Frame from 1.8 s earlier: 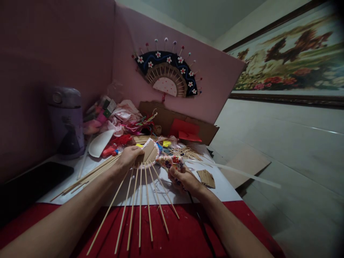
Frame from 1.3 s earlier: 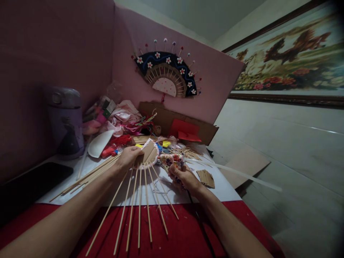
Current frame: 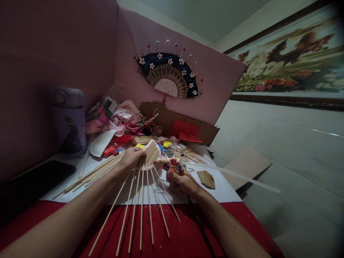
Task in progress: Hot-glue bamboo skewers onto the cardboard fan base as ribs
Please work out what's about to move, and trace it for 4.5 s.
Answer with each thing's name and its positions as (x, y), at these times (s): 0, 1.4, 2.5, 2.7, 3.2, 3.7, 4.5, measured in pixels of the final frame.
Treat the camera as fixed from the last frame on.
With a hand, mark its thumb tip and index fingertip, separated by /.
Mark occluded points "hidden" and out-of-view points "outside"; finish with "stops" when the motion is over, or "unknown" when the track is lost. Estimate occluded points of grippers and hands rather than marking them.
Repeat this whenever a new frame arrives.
floral hot glue gun: (171, 165) (171, 165) (171, 164) (172, 165) (172, 164) (172, 162) (206, 145)
right hand: (168, 170)/(172, 181) (168, 170)/(173, 180) (168, 168)/(171, 180) (168, 169)/(171, 181) (169, 168)/(170, 179) (170, 166)/(170, 178) (201, 152)/(200, 159)

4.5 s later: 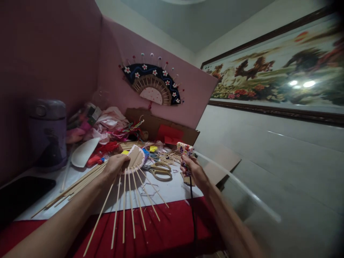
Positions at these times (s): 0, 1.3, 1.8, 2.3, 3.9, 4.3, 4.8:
cardboard fan base with skewer ribs: (135, 158) hidden hidden (136, 160) (122, 148) (122, 150) (122, 152)
floral hot glue gun: (186, 150) (193, 186) stops
bamboo skewer: hidden hidden (70, 176) (156, 131) (149, 162) stops
right hand: (182, 157)/(182, 163) (64, 182)/(62, 183) (75, 174)/(72, 179) (139, 138)/(142, 139) (148, 153)/(151, 154) (157, 151)/(158, 151) (150, 150)/(146, 155)

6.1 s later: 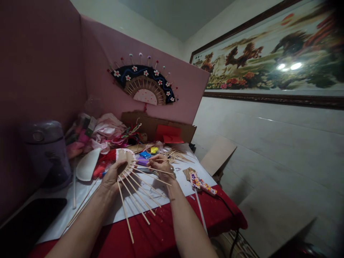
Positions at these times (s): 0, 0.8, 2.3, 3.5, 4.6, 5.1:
cardboard fan base with skewer ribs: (126, 162) (125, 165) (120, 161) (118, 156) (125, 159) (124, 160)
bamboo skewer: (154, 160) (153, 161) (152, 158) (147, 156) (151, 168) (150, 166)
right hand: (149, 161)/(151, 161) (148, 163)/(150, 163) (159, 153)/(156, 154) (153, 148)/(154, 158) (136, 169)/(137, 169) (135, 166)/(137, 169)

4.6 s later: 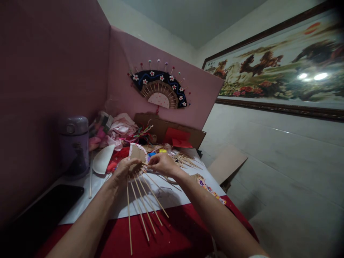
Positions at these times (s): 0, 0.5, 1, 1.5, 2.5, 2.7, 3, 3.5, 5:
left hand: (142, 160)/(142, 159) (142, 162)/(142, 158) (138, 153)/(144, 157) (134, 154)/(141, 154) stops
right hand: (148, 167)/(148, 168) (147, 165)/(148, 167) (148, 165)/(149, 168) (160, 148)/(162, 160) (148, 164)/(153, 169) stops

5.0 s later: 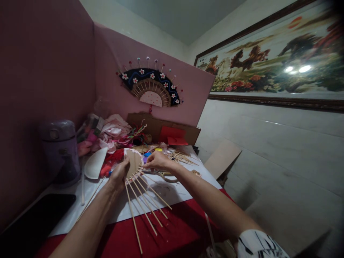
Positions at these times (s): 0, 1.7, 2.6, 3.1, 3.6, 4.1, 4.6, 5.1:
bamboo skewer: hidden (153, 157) (153, 157) (154, 157) (157, 160) stops
left hand: (130, 157)/(140, 158) (124, 163)/(132, 160) (123, 159)/(133, 158) (123, 160)/(133, 158) (127, 159)/(135, 156) (129, 159)/(138, 159) (132, 158)/(138, 156) (127, 157)/(136, 154)
right hand: (144, 167)/(148, 170) (204, 160)/(203, 164) (204, 159)/(202, 164) (205, 161)/(201, 161) (206, 161)/(201, 163) (201, 162)/(201, 170) (201, 161)/(200, 168) (200, 161)/(199, 167)

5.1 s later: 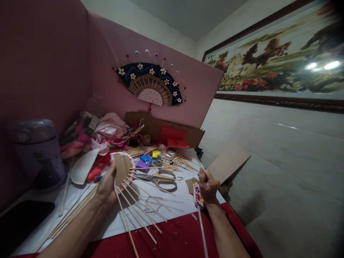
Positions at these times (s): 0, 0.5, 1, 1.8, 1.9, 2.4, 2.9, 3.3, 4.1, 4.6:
cardboard fan base with skewer ribs: (123, 169) (123, 170) (126, 169) (125, 170) (126, 169) (126, 170) (127, 171) (131, 173) (143, 186) (142, 187)
floral hot glue gun: (198, 195) (198, 195) (198, 195) (198, 195) (201, 196) (201, 192) (204, 192) (215, 180) (171, 192) (168, 193)
bamboo skewer: (153, 168) (153, 169) (154, 174) (154, 172) (155, 172) (155, 172) (156, 173) (161, 184) hidden hidden
left hand: (117, 162)/(127, 159) (118, 164)/(128, 163) (120, 162)/(128, 161) (122, 163)/(129, 161) (122, 163)/(129, 161) (123, 163)/(130, 161) (123, 164)/(131, 163) (130, 166)/(137, 166) (146, 174)/(151, 180) (146, 173)/(152, 181)
right hand: (200, 171)/(199, 178) (199, 171)/(198, 178) (198, 171)/(196, 178) (209, 197)/(206, 188) (209, 207)/(206, 193) (208, 200)/(206, 193) (210, 200)/(208, 192) (213, 183)/(212, 183) (166, 205)/(178, 210) (162, 207)/(178, 210)

